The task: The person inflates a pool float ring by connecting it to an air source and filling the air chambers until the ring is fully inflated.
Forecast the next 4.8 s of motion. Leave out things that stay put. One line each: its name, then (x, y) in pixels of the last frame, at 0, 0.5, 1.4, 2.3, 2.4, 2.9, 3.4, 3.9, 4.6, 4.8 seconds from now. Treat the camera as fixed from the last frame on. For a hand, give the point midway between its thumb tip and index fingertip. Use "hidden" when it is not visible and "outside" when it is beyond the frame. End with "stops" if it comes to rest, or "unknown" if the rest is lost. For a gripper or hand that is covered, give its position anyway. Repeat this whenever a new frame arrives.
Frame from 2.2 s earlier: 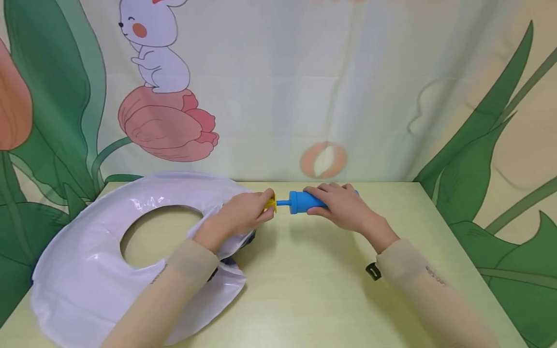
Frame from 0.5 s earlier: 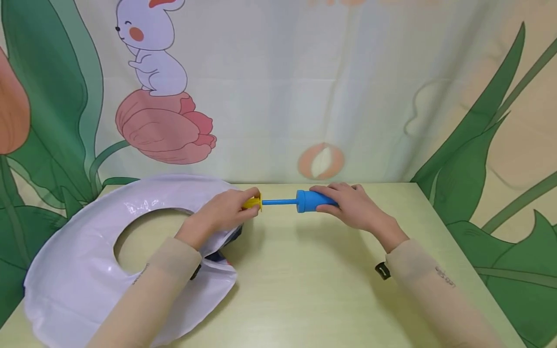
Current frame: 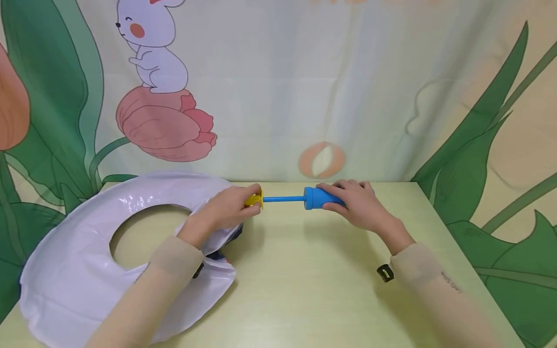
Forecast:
white inflatable pool ring: (87, 260) (97, 263) (96, 260) (86, 261) (87, 262) (93, 264) (83, 263) (99, 262) (85, 264) (86, 262)
blue hand pump with yellow nozzle: (319, 198) (294, 204) (297, 200) (321, 195) (313, 198) (297, 203) (323, 198) (291, 201) (324, 196) (313, 198)
right hand: (310, 194) (290, 199) (291, 195) (312, 192) (306, 194) (293, 198) (314, 195) (287, 196) (315, 192) (305, 194)

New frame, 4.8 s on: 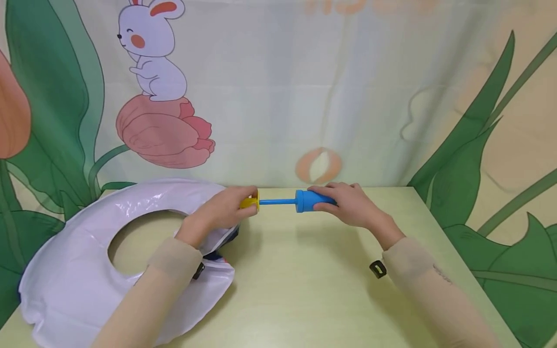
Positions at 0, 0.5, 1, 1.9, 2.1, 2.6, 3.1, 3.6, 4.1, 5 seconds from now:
white inflatable pool ring: (85, 266) (94, 269) (83, 269) (88, 268) (85, 267) (93, 268) (87, 269) (85, 267) (93, 270) (97, 267)
blue hand pump with yellow nozzle: (310, 201) (294, 210) (324, 202) (309, 204) (320, 203) (290, 206) (314, 203) (307, 204) (297, 205) (292, 205)
left hand: (253, 202) (257, 208) (248, 203) (252, 204) (249, 203) (263, 207) (252, 204) (254, 205) (258, 206) (263, 206)
right hand: (302, 197) (290, 204) (315, 198) (303, 200) (311, 199) (287, 201) (307, 199) (300, 199) (293, 201) (288, 200)

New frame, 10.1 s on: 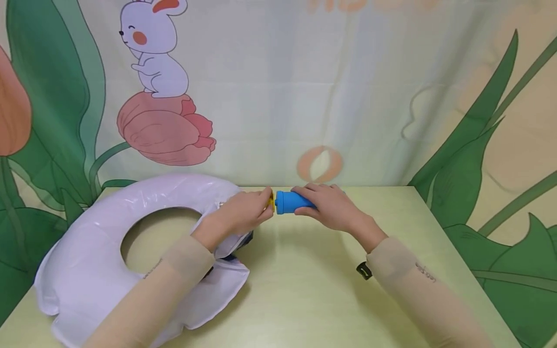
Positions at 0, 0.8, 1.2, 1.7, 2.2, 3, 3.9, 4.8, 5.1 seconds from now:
white inflatable pool ring: (97, 264) (82, 265) (93, 263) (86, 264) (92, 260) (84, 261) (96, 260) stops
blue hand pump with yellow nozzle: (290, 202) (320, 194) (291, 198) (314, 193) (310, 189) (316, 193) (292, 198) (299, 203) (293, 205)
left hand: (262, 201) (248, 197) (261, 199) (250, 195) (254, 192) (247, 194) (261, 199) (264, 203) (264, 204)
right hand: (288, 197) (312, 191) (288, 195) (309, 191) (305, 187) (311, 191) (290, 194) (294, 199) (292, 200)

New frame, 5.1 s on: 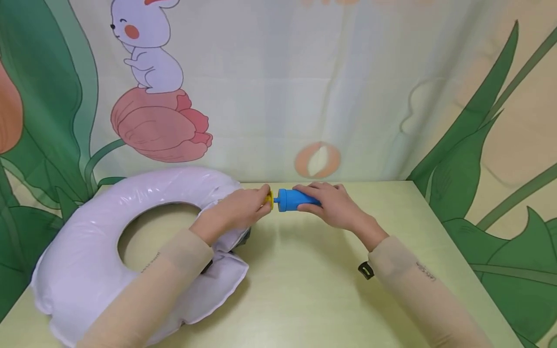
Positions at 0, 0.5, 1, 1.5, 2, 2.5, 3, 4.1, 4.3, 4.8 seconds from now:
white inflatable pool ring: (95, 259) (81, 262) (90, 260) (83, 260) (84, 261) (89, 259) (79, 262) stops
blue hand pump with yellow nozzle: (292, 200) (327, 194) (295, 198) (317, 195) (314, 197) (293, 198) (329, 191) (309, 196) (324, 196) (307, 196)
right hand: (290, 195) (319, 191) (292, 195) (312, 192) (308, 193) (290, 194) (321, 189) (303, 193) (317, 192) (301, 192)

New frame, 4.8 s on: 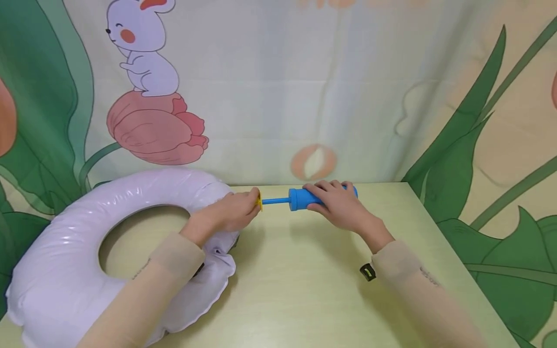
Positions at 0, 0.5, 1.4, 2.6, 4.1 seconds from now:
blue hand pump with yellow nozzle: (303, 198) (289, 203) (298, 195) (307, 193) (305, 200)
right hand: (297, 194) (286, 198) (293, 192) (300, 191) (298, 197)

